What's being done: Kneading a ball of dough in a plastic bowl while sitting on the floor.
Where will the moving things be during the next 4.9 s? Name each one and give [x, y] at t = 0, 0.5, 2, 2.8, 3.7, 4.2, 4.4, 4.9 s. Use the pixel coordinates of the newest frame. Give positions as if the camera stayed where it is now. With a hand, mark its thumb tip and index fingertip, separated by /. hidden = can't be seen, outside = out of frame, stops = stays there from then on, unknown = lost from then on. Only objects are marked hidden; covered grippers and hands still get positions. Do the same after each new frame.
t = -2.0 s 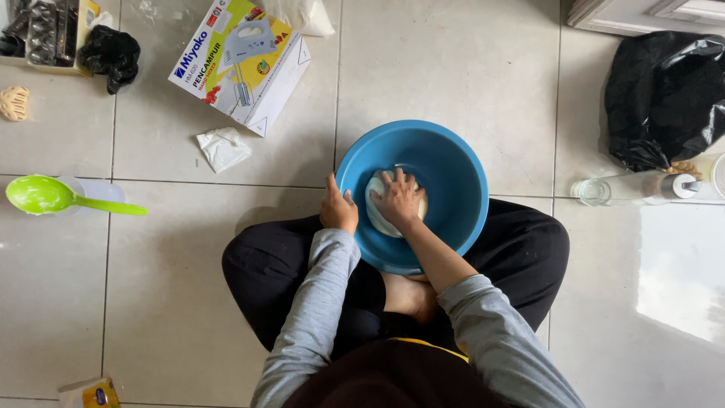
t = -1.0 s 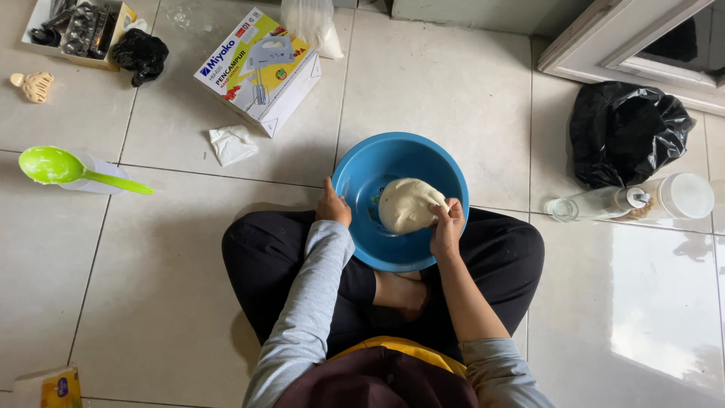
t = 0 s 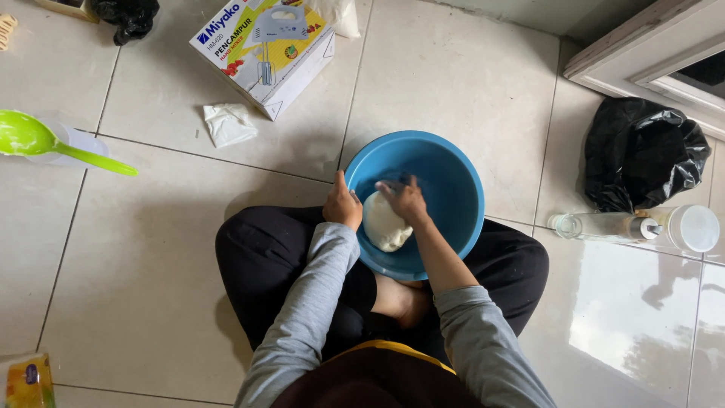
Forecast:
ball of white dough: [386, 221] [404, 237] [413, 212] [394, 222] [395, 198] [407, 221] [408, 214] [397, 198]
left hand: [350, 192]/[342, 175] [350, 190]/[342, 174] [350, 188]/[341, 173] [351, 189]/[341, 172] [353, 186]/[345, 169] [345, 184]/[332, 158] [345, 175]/[332, 154] [352, 174]/[345, 154]
right hand: [378, 185]/[384, 185] [404, 257]/[418, 242] [423, 205]/[433, 196] [380, 247]/[381, 240] [362, 181]/[371, 170] [412, 226]/[414, 212] [428, 208]/[433, 191] [398, 161]/[404, 164]

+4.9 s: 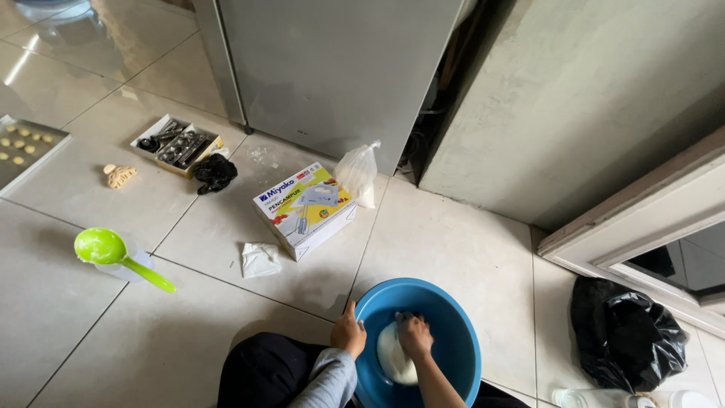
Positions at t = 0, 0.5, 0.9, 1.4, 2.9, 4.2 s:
ball of white dough: [399, 352] [390, 366] [408, 391] [416, 358] [414, 352] [395, 373]
right hand: [401, 315]/[406, 319] [359, 360]/[362, 337] [417, 401]/[421, 379] [431, 332]/[426, 330] [420, 339]/[424, 324] [390, 385]/[397, 366]

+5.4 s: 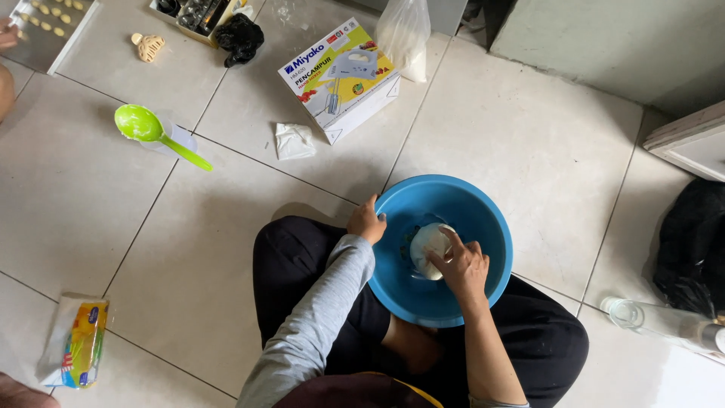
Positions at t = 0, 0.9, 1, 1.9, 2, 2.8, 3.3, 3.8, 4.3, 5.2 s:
ball of white dough: [433, 249] [411, 246] [410, 259] [425, 239] [420, 243] [410, 262] [421, 273] [421, 274] [434, 265] [432, 243]
right hand: [431, 254]/[443, 229] [382, 258]/[383, 252] [387, 274]/[388, 264] [414, 224]/[416, 211] [394, 238]/[394, 222] [404, 249]/[405, 241] [413, 264]/[436, 240] [410, 268]/[422, 254] [452, 252]/[458, 247] [439, 264]/[429, 245]

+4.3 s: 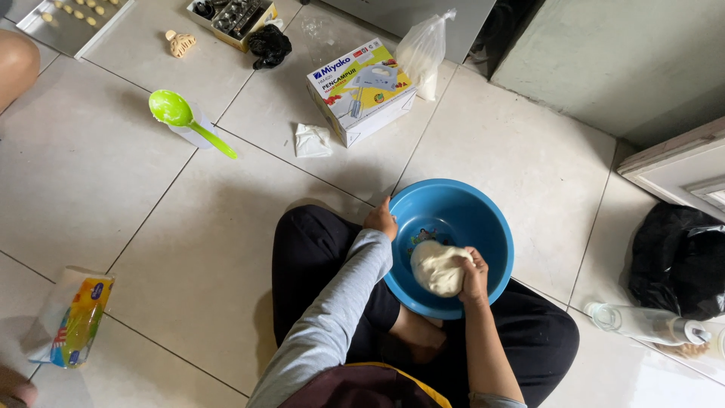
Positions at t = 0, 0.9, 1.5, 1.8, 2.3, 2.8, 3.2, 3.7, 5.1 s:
ball of white dough: [439, 269] [438, 249] [433, 246] [421, 251] [428, 270] [421, 262] [420, 262] [430, 275] [426, 270]
right hand: [457, 257]/[462, 253] [443, 269]/[435, 250] [438, 223]/[447, 219] [401, 256]/[414, 230] [425, 267]/[447, 258] [415, 242]/[419, 231] [415, 243]/[417, 233] [430, 282]/[437, 272] [423, 288]/[431, 261]

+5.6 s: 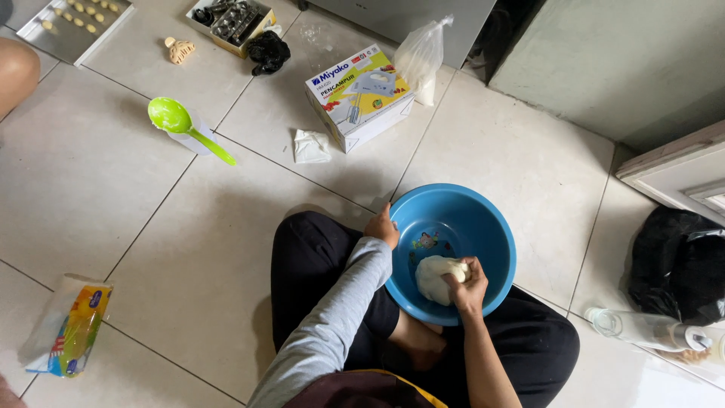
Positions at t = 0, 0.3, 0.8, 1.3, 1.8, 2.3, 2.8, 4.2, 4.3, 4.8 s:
ball of white dough: [439, 279] [453, 272] [423, 237] [427, 259] [428, 246] [422, 254] [443, 283] [458, 267] [457, 254] [443, 261]
right hand: [442, 273]/[456, 264] [470, 269]/[487, 266] [416, 241]/[426, 238] [422, 272]/[433, 280] [428, 225]/[445, 222] [409, 243]/[412, 237] [449, 302]/[460, 300] [473, 275]/[489, 281] [442, 266]/[455, 249] [442, 269]/[439, 262]

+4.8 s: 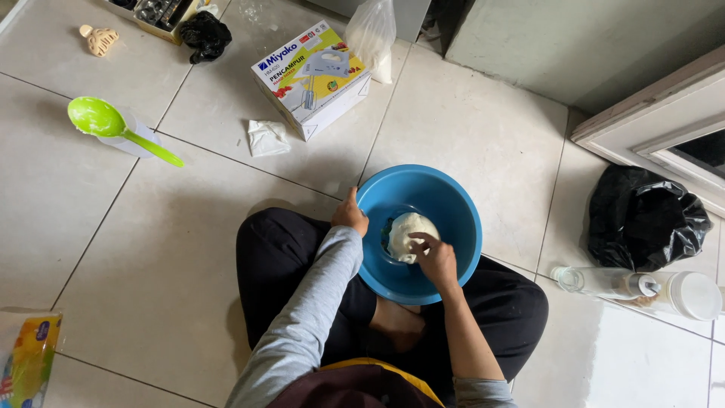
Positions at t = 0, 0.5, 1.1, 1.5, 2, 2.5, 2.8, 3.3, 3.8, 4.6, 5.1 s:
ball of white dough: [412, 237] [396, 242] [398, 262] [430, 238] [398, 231] [401, 231] [392, 235] [395, 260] [416, 220] [406, 226] [389, 241]
right hand: [411, 246]/[408, 238] [386, 231]/[396, 219] [401, 266]/[412, 252] [449, 241]/[464, 242] [383, 261]/[372, 250] [428, 210]/[429, 206] [378, 223]/[388, 204] [396, 268]/[409, 255] [385, 245]/[400, 223] [434, 206]/[440, 201] [386, 254]/[401, 233]

